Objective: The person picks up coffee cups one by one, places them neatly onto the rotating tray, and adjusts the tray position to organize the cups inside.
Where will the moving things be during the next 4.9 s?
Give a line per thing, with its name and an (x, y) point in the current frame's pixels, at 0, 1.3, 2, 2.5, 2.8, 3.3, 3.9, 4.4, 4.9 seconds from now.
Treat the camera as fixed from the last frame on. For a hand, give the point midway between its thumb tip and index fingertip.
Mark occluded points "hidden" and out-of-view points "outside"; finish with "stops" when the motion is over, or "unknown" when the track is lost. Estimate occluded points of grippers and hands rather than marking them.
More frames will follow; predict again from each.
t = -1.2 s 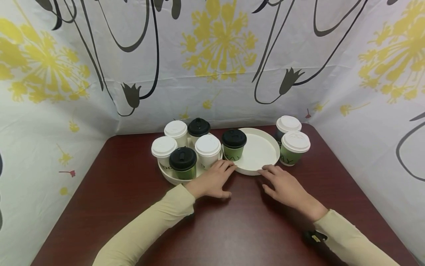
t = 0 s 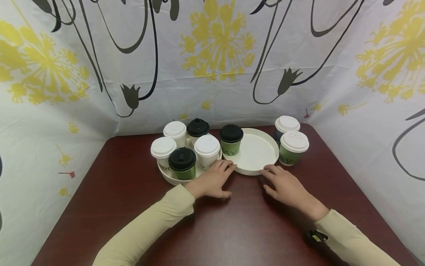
right hand: (266, 178) (292, 146) (297, 141) (297, 141) (297, 142) (298, 142) (298, 139) (299, 137) (299, 134)

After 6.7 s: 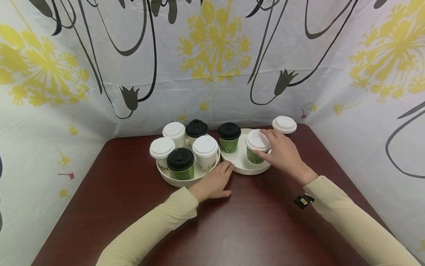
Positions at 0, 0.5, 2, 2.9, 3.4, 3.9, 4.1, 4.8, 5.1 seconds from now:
green cup with white lid: (257, 147) (254, 148) (248, 152) (248, 152) (250, 153) (250, 153) (249, 153) (246, 152) (242, 151)
right hand: (261, 142) (258, 143) (252, 147) (253, 147) (271, 154) (277, 164) (277, 165) (276, 171) (272, 176)

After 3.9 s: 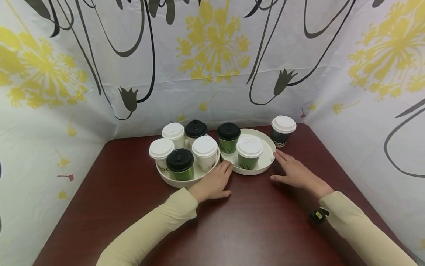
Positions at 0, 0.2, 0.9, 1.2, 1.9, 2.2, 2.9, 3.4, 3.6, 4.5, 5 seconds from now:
green cup with white lid: (249, 154) (249, 154) (245, 152) (241, 151) (236, 148) (234, 146) (233, 145) (231, 143) stops
green cup with black lid: (228, 138) (228, 138) (230, 135) (230, 132) (234, 128) (237, 126) (239, 126) (242, 126) (242, 126) (245, 127) (246, 127)
right hand: (277, 164) (276, 165) (276, 172) (272, 177) (265, 183) (260, 185) (271, 174) (273, 165) (271, 166) (267, 173) (266, 175)

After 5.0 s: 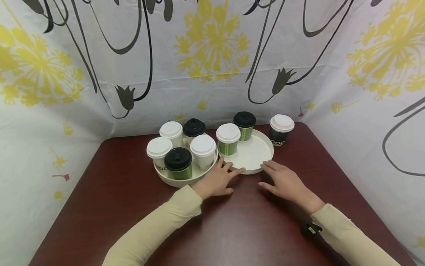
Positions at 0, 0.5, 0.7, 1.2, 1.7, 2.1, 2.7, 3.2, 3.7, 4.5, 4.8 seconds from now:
right hand: (265, 174) (260, 178) (256, 179) (259, 175) (280, 141) (285, 124) stops

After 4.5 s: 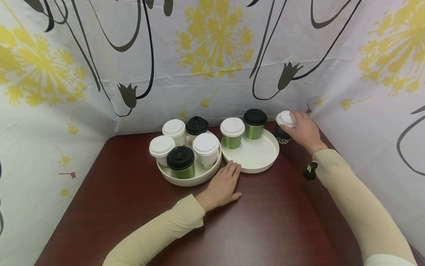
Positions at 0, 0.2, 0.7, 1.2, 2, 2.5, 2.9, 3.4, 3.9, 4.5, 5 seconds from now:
black cup with white lid: (285, 128) (286, 126) (286, 124) (286, 122) (281, 125) (270, 132) (265, 140) (263, 146) (262, 149) (261, 150) hidden
right hand: (291, 119) (292, 118) (293, 116) (293, 113) (286, 117) (276, 125) (270, 133) (267, 140) (266, 142) (265, 143) unknown

